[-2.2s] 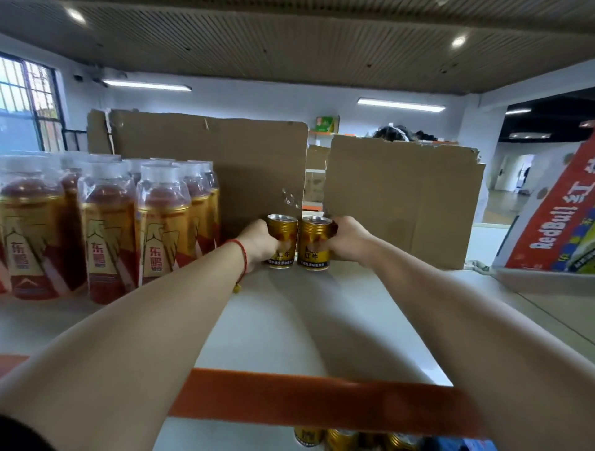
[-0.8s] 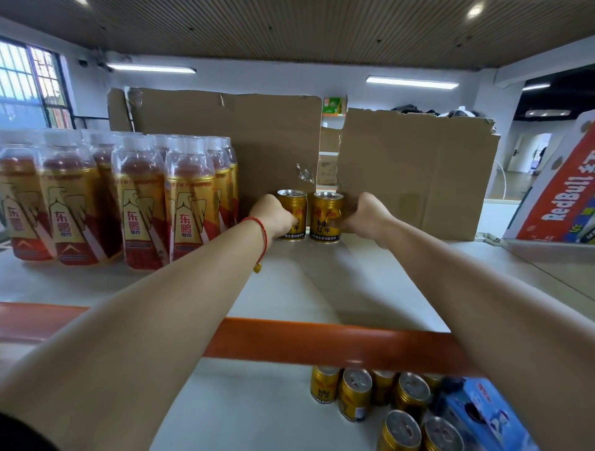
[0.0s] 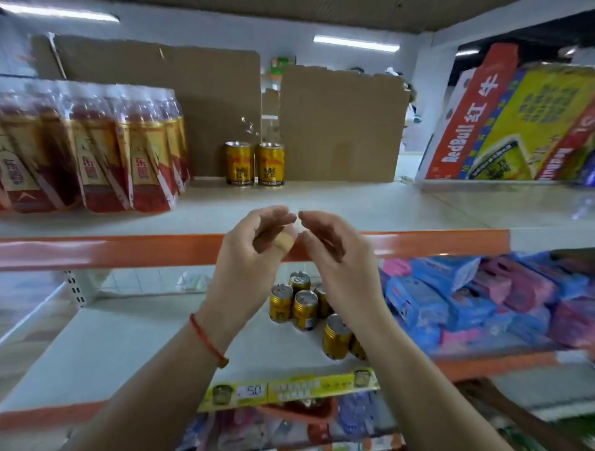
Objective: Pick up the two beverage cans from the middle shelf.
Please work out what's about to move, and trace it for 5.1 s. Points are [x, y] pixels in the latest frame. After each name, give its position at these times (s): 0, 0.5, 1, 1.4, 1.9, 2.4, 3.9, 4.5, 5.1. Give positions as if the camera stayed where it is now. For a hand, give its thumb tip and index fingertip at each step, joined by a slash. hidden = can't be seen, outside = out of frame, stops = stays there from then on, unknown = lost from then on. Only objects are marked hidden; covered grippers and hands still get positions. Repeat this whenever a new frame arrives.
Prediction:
gold Red Bull can: [337, 337] [337, 337] [339, 335] [308, 342] [256, 355] [257, 356] [258, 355] [261, 352] [263, 356]
gold Red Bull can: [358, 349] [358, 349] [366, 335] [337, 341] [303, 346] [302, 347] stops
left hand: [294, 226]/[294, 212] [340, 335]/[337, 328] [357, 352]/[335, 324] [328, 352]/[312, 327] [263, 370]/[251, 334] [262, 354]/[257, 327] [264, 357]/[253, 335] [263, 360]/[257, 334] [268, 377]/[256, 341]
right hand: [304, 235]/[302, 216] [374, 333]/[378, 324] [350, 345]/[373, 319] [328, 352]/[340, 325] [289, 360]/[305, 326] [299, 358]/[302, 321] [297, 354]/[300, 326] [301, 367]/[304, 332] [292, 369]/[303, 334]

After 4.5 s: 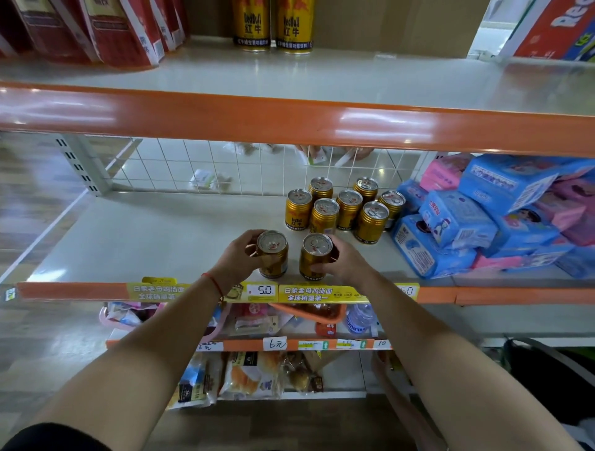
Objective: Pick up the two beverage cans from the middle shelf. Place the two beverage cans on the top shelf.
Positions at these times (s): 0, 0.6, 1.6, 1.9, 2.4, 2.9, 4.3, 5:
gold Red Bull can: [272, 254] [274, 257] [270, 241] [265, 236] [247, 196] outside [248, 22] [249, 17]
gold Red Bull can: [315, 257] [316, 257] [311, 237] [316, 230] [332, 188] outside [296, 26] [296, 18]
left hand: [273, 261]/[268, 236] [278, 277]/[267, 242] [276, 260]/[269, 221] [268, 256]/[265, 214] [258, 225]/[244, 146] outside [257, 15]/outside [259, 13]/outside
right hand: [312, 272]/[319, 239] [302, 273]/[318, 240] [301, 250]/[309, 212] [306, 247]/[309, 204] [327, 210]/[319, 156] outside [285, 25]/[302, 15] [288, 21]/[311, 25]

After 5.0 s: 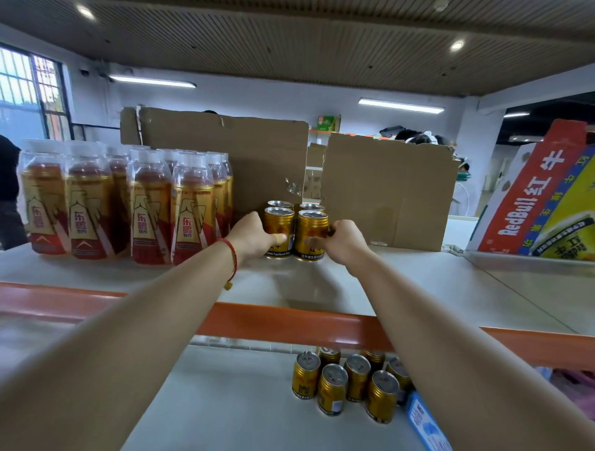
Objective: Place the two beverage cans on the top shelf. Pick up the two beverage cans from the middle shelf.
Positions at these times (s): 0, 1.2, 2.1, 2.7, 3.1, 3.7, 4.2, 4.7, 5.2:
gold Red Bull can: [279, 232] [277, 217] stops
gold Red Bull can: [311, 234] [311, 218] stops
gold Red Bull can: [306, 375] [304, 372] [287, 401] [276, 429] [273, 429] [272, 431] [271, 428] stops
gold Red Bull can: [332, 389] [332, 389] [320, 410] [313, 437] [313, 438] [313, 438] [314, 437] [308, 433] [308, 434]
left hand: [287, 235]/[273, 224] [312, 395]/[304, 381] [305, 414]/[291, 382] [279, 450]/[272, 407] [281, 450]/[273, 409] outside/[270, 405] outside/[263, 422] outside/[262, 417] outside/[268, 410]
right hand: [306, 240]/[322, 242] [340, 401]/[355, 392] [302, 416]/[330, 393] outside/[319, 419] [297, 450]/[319, 414] outside/[321, 415] outside/[322, 428] outside/[319, 431] outside/[313, 423]

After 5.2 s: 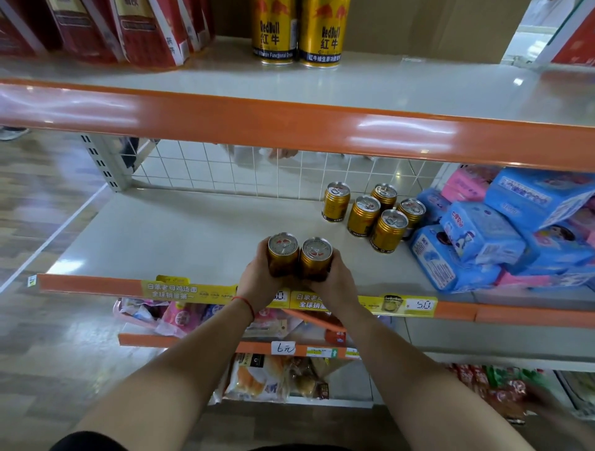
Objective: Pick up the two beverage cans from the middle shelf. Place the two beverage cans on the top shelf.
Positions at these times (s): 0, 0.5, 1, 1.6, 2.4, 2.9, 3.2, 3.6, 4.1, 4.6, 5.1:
gold Red Bull can: [283, 256] [281, 254] [280, 276] [249, 14] [265, 24] [268, 28] stops
gold Red Bull can: [315, 259] [316, 257] [327, 276] [421, 33] [332, 32] [326, 38] [329, 39] [329, 36] stops
left hand: [297, 275]/[277, 240] [292, 279]/[276, 240] [296, 306]/[269, 253] [317, 122]/outside [275, 41]/outside [279, 51]/outside [287, 55]/[252, 0] [285, 68]/[247, 12] [285, 72]/[253, 24] [283, 70]/[252, 30] [295, 39]/outside
right hand: [298, 279]/[320, 250] [299, 274]/[323, 246] [307, 303]/[333, 257] [353, 125]/outside [300, 42]/[329, 32] [293, 53]/[325, 36] [307, 61]/[328, 52] [307, 73]/[326, 64] [306, 75]/[328, 65] [306, 72]/[329, 58] [321, 40]/[349, 2]

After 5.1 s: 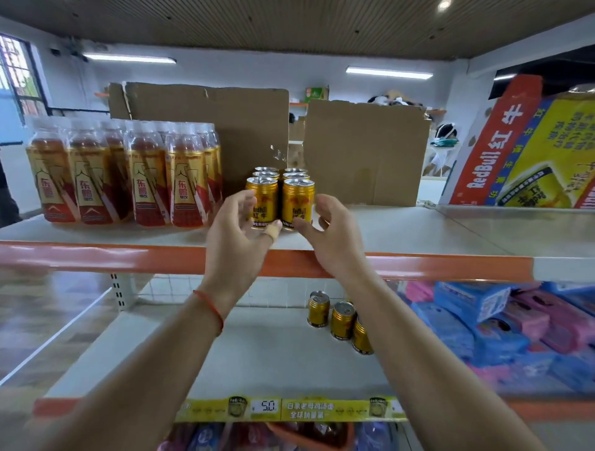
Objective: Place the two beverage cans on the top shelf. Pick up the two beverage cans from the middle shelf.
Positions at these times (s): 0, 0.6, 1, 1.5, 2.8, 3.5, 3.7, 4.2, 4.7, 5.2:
gold Red Bull can: [342, 320] [342, 320] [346, 318] [344, 320] [268, 361] [269, 362] [270, 361] [270, 359] stops
gold Red Bull can: [363, 337] [363, 337] [369, 331] [364, 332] [301, 361] stops
left hand: [279, 223]/[255, 195] [333, 363]/[326, 345] [354, 325]/[342, 310] [353, 328]/[340, 306] [274, 376]/[261, 345] [278, 379]/[265, 342] [278, 382]/[264, 343] [275, 387]/[258, 347] [279, 383]/[260, 349] [279, 375]/[260, 357]
right hand: [293, 220]/[307, 200] [354, 357]/[362, 347] [362, 327]/[375, 327] [355, 334]/[370, 322] [294, 377]/[308, 341] [294, 377]/[306, 342] [296, 375]/[307, 343] [300, 385]/[306, 345] [294, 387]/[308, 350] [299, 383]/[310, 349]

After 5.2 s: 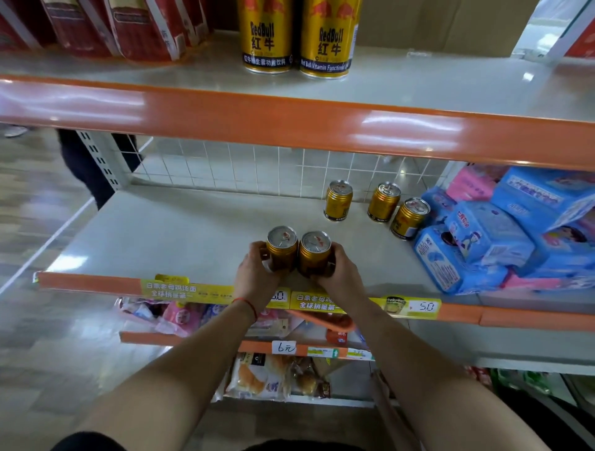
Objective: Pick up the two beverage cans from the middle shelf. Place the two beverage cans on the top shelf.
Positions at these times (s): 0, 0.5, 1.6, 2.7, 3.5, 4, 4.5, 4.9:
gold Red Bull can: [282, 248] [282, 251] [281, 251] [280, 249] [358, 209] outside outside [388, 6]
gold Red Bull can: [314, 253] [315, 253] [316, 252] [317, 248] [536, 226] outside outside [440, 11]
left hand: [289, 266]/[268, 248] [289, 277]/[272, 242] [294, 276]/[273, 240] [295, 272]/[276, 229] [390, 348]/[357, 81] outside [408, 2]/outside [390, 21]/outside
right hand: [310, 276]/[325, 243] [312, 278]/[326, 242] [307, 278]/[326, 243] [307, 269]/[325, 232] [469, 344]/[555, 120] outside [448, 9]/outside [432, 31]/outside

